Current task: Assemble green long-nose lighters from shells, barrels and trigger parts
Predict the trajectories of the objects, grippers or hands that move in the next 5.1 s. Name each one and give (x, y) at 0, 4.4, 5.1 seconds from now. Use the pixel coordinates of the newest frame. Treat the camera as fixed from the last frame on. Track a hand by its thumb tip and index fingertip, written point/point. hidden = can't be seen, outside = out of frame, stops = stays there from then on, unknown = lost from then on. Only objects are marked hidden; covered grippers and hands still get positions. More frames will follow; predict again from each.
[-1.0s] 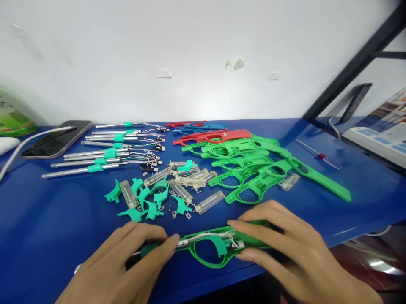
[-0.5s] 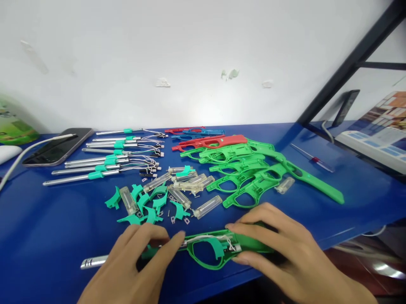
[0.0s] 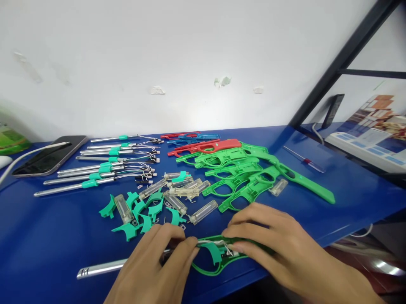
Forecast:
green lighter shell with metal barrel: (214, 253) hidden (211, 291)
right hand: (234, 245)/(223, 243) (258, 223)/(249, 216) (259, 218)/(251, 211)

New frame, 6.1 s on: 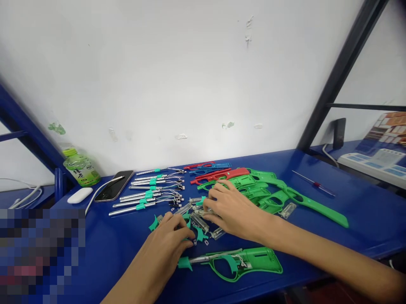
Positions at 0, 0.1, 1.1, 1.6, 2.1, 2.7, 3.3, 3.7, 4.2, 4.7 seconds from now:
clear plastic fuel tank: (207, 213) (206, 213) (211, 201) (221, 198) (209, 213) (208, 214) (202, 210) (198, 214) (203, 208) (268, 227)
small metal lever clip: (195, 242) (194, 242) (187, 203) (193, 205) (193, 208) hidden hidden hidden hidden hidden
left hand: (188, 234)/(194, 241) (190, 235)/(195, 242) (187, 203)/(186, 206) (194, 200)/(193, 204) (191, 203)/(189, 208) (197, 208)/(185, 228) unknown
right hand: (203, 216)/(208, 210) (203, 215)/(208, 210) (212, 208)/(212, 209) (217, 202)/(221, 207) (206, 217)/(200, 219) (220, 207)/(205, 215) (224, 210)/(201, 213) (229, 215)/(198, 212) (215, 209)/(197, 204) (252, 238)/(256, 240)

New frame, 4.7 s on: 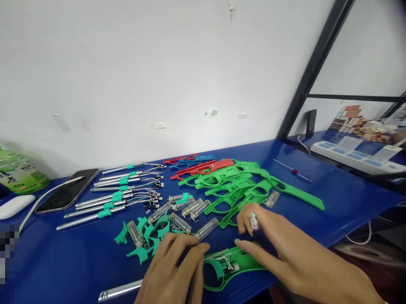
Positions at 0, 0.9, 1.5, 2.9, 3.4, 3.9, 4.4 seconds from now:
green lighter shell with metal barrel: (221, 267) (224, 265) stops
clear plastic fuel tank: (255, 223) (246, 244) (244, 249) (241, 255) (240, 256) (240, 255) (240, 247)
left hand: (198, 257)/(216, 242) (208, 252)/(221, 242) (216, 256)/(225, 254) (213, 259)/(226, 254) (213, 260)/(227, 253) (212, 262)/(226, 253) (212, 254)/(222, 249)
right hand: (239, 237)/(242, 239) (249, 237)/(248, 249) (241, 246)/(243, 256) (240, 260)/(241, 258) (239, 261)/(242, 262) (239, 261)/(240, 261) (240, 247)/(234, 247)

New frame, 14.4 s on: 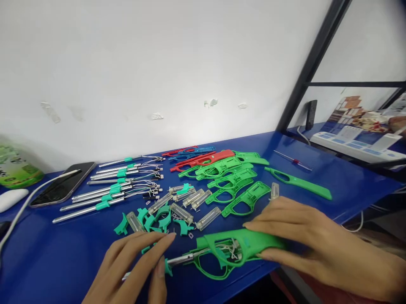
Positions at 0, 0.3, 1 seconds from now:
green lighter cover shell: (244, 244) (239, 249) (236, 254)
right hand: (263, 264)/(245, 239) (250, 265)/(234, 246) (246, 271)/(229, 249)

